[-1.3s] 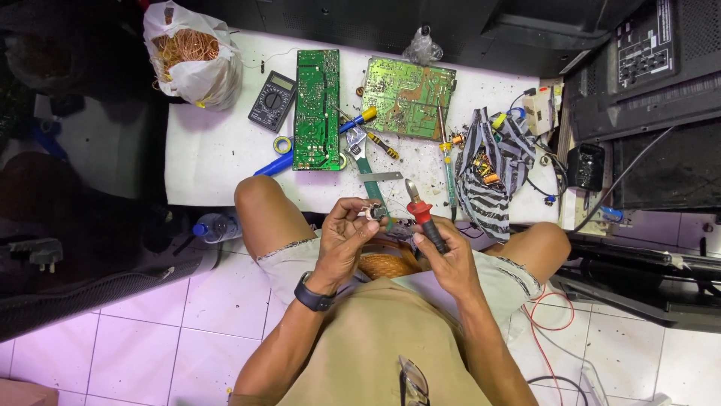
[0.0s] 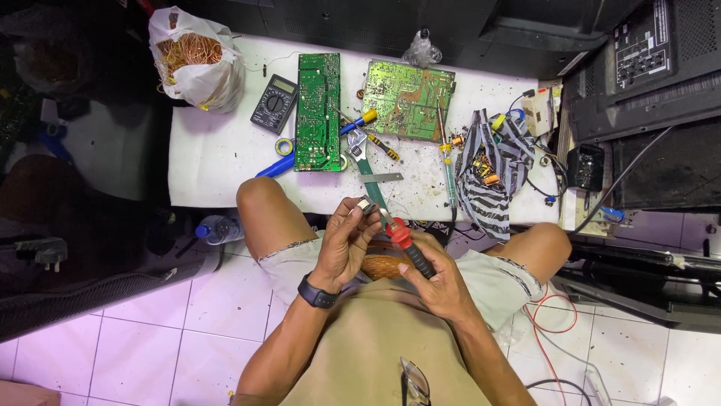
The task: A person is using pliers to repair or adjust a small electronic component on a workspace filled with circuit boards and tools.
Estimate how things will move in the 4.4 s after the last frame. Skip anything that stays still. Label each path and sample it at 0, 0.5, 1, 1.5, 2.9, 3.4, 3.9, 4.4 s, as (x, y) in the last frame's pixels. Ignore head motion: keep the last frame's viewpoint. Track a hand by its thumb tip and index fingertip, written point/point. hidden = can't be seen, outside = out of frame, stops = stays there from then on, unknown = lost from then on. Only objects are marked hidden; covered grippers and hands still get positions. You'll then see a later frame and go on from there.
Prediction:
red and black pliers: (403, 240) (394, 236) (399, 178) stops
small white and black electronic component: (366, 206) (360, 204) (347, 206) (338, 202) (342, 203) (351, 210) stops
green-handled adjustable wrench: (366, 173) (366, 173) (366, 173) (362, 176) (417, 172) (380, 231) (376, 241) (381, 240)
left hand: (356, 211)/(361, 204) (353, 211)/(357, 193) (339, 211)/(344, 195) (334, 211)/(335, 190) (334, 207)/(338, 189) (346, 209)/(353, 199) stops
right hand: (400, 265)/(397, 250) (391, 260)/(391, 239) (392, 198)/(403, 177) (351, 171)/(366, 156) (400, 160)/(405, 151) (372, 230)/(376, 230) (379, 242)/(370, 228) (383, 244)/(372, 216)

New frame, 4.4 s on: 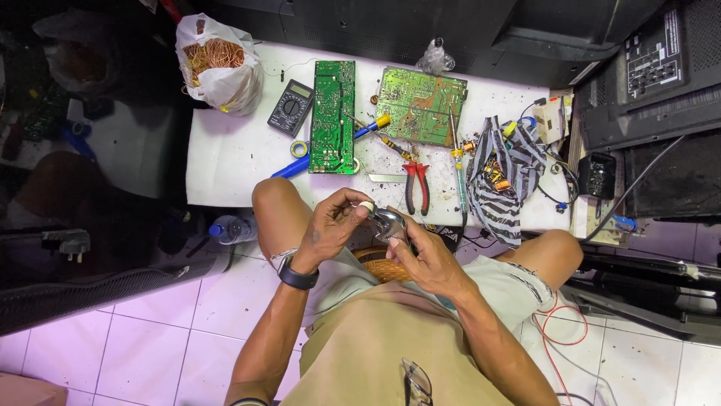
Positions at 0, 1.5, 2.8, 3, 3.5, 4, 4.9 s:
green-handled adjustable wrench: (398, 233) (400, 237) (377, 238) (373, 239) (354, 231) (350, 240) (353, 233)
small yellow and black screwdriver: (394, 147) (394, 147) (394, 147) (394, 147) (394, 147) (394, 147) (377, 144)
left hand: (365, 208)/(370, 200) (372, 207)/(376, 199) (375, 220)/(385, 244) (374, 221)/(383, 231) (351, 212)/(359, 202) (348, 218)/(360, 212) (360, 228)/(365, 226)
right hand: (396, 242)/(387, 214) (388, 240)/(393, 245) (374, 225)/(385, 207) (391, 220)/(397, 195) (387, 190)/(398, 177) (364, 156)/(365, 140) (368, 151)/(372, 131)

